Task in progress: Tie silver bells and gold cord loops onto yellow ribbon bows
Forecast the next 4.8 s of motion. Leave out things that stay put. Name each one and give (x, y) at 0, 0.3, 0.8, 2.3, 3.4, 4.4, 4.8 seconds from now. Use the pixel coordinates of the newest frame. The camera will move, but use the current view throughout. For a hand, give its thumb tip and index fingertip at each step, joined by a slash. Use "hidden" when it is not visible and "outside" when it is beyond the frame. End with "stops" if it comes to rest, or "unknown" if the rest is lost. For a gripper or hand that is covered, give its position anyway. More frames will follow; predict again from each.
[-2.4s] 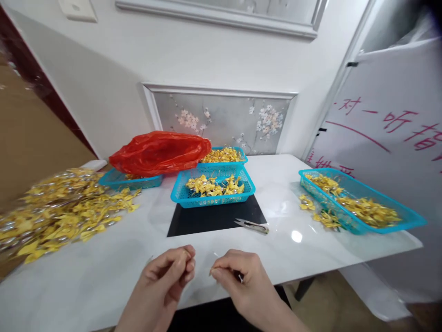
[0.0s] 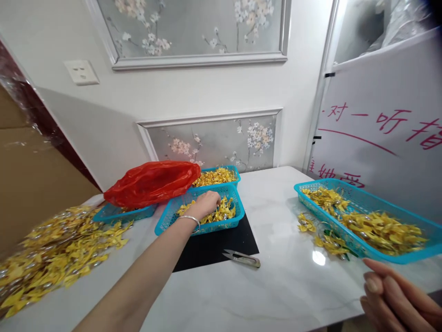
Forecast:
yellow ribbon bow with silver bell and gold loop: hidden (223, 203) (167, 315) outside outside (187, 311) (188, 304)
needle with yellow thread: (318, 252) (322, 256) (195, 321) (203, 325) hidden (195, 328) (190, 325)
left hand: (226, 197)/(226, 192) (222, 195)/(223, 193) (182, 271)/(183, 270) (178, 323)/outside outside (184, 330)/(176, 319) (186, 327)/(178, 315)

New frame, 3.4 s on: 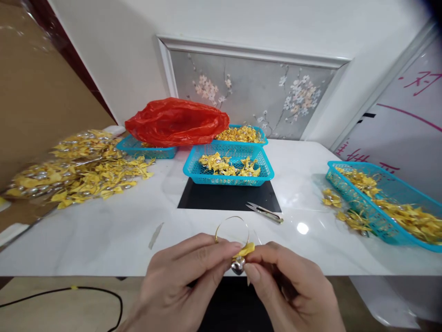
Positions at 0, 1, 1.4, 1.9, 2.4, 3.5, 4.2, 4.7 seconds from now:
yellow ribbon bow with silver bell and gold loop: (241, 256) (230, 233) (226, 228) (232, 237) (236, 244) (236, 242) (232, 242) (218, 227)
needle with yellow thread: hidden (243, 246) (240, 243) (244, 248) hidden hidden (243, 265) (235, 254)
left hand: (225, 253)/(254, 255) (228, 246)/(220, 236) (222, 244)/(221, 234) (231, 243)/(229, 235) (232, 248)/(233, 245) (230, 241)/(236, 233) (234, 246)/(240, 237) (222, 232)/(227, 225)
right hand: (249, 264)/(241, 267) (264, 248)/(251, 257) (255, 252)/(242, 254) (254, 255)/(245, 263) (255, 252)/(239, 251) (249, 253)/(237, 256) (257, 245)/(246, 237) (265, 258)/(254, 277)

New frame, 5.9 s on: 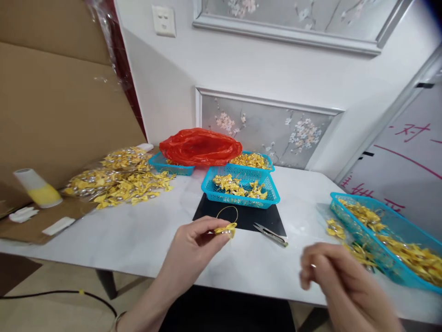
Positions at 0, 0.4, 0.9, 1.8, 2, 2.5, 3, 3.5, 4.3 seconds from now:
yellow ribbon bow with silver bell and gold loop: (227, 228) (206, 241) (199, 238) (193, 225) (186, 223) (181, 219) (207, 226) stops
needle with yellow thread: (307, 266) (219, 285) (219, 270) (280, 235) (271, 236) (274, 239) (266, 242) (209, 260) (219, 281)
left hand: (230, 234)/(233, 227) (209, 246)/(205, 239) (204, 240)/(193, 235) (190, 230)/(188, 220) (186, 227)/(184, 219) (182, 226)/(181, 215) (208, 232)/(209, 223) (207, 233)/(217, 225) (205, 231)/(213, 225)
right hand: (300, 254)/(291, 258) (234, 231)/(220, 244) (233, 274)/(236, 309) (297, 233)/(298, 257) (290, 238)/(293, 259) (279, 244)/(281, 258) (252, 256)/(247, 244) (214, 255)/(207, 268) (226, 266)/(215, 277)

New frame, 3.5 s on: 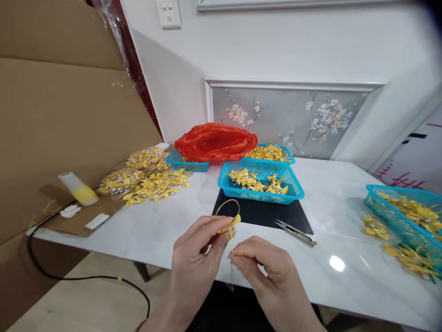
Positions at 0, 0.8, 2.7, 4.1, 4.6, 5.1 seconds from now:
yellow ribbon bow with silver bell and gold loop: (231, 224) (229, 224) (258, 245) (267, 254) stops
needle with yellow thread: (231, 257) (245, 280) (299, 295) (277, 268) stops
left hand: (227, 230)/(238, 223) (226, 228)/(234, 222) (260, 251)/(258, 231) (261, 262)/(269, 254) (263, 262)/(268, 249) (261, 260)/(270, 249)
right hand: (237, 254)/(230, 266) (251, 266)/(240, 278) (342, 269)/(345, 247) (294, 266)/(280, 259) stops

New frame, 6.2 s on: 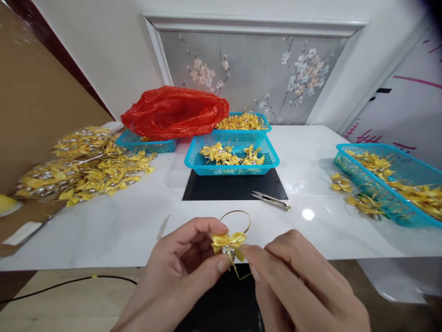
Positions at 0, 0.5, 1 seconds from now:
left hand: (231, 253)/(228, 238) (227, 251)/(227, 233) (222, 248)/(225, 235)

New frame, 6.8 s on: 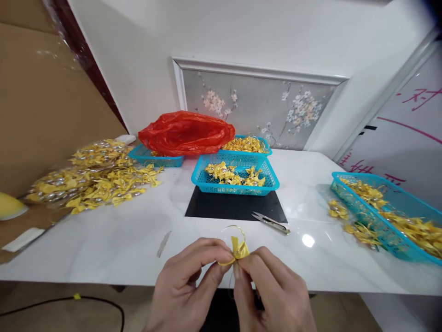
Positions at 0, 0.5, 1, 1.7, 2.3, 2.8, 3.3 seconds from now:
yellow ribbon bow with silver bell and gold loop: (236, 252) (234, 262) (238, 258) (238, 271) (237, 273) (235, 280) (235, 278)
needle with yellow thread: (231, 284) (216, 289) (226, 278) (216, 294) (226, 303) (358, 209) (363, 215)
left hand: (222, 256)/(233, 263) (230, 253)/(230, 260) (235, 252)/(233, 264) (233, 260)/(233, 272) (234, 264)/(232, 275) (236, 275)/(231, 282) (234, 273)/(238, 274)
right hand: (244, 267)/(236, 282) (240, 244)/(239, 250) (244, 240)/(248, 250) (238, 254)/(246, 263) (315, 197)/(321, 207) (377, 196)/(384, 204) (375, 200)/(392, 203)

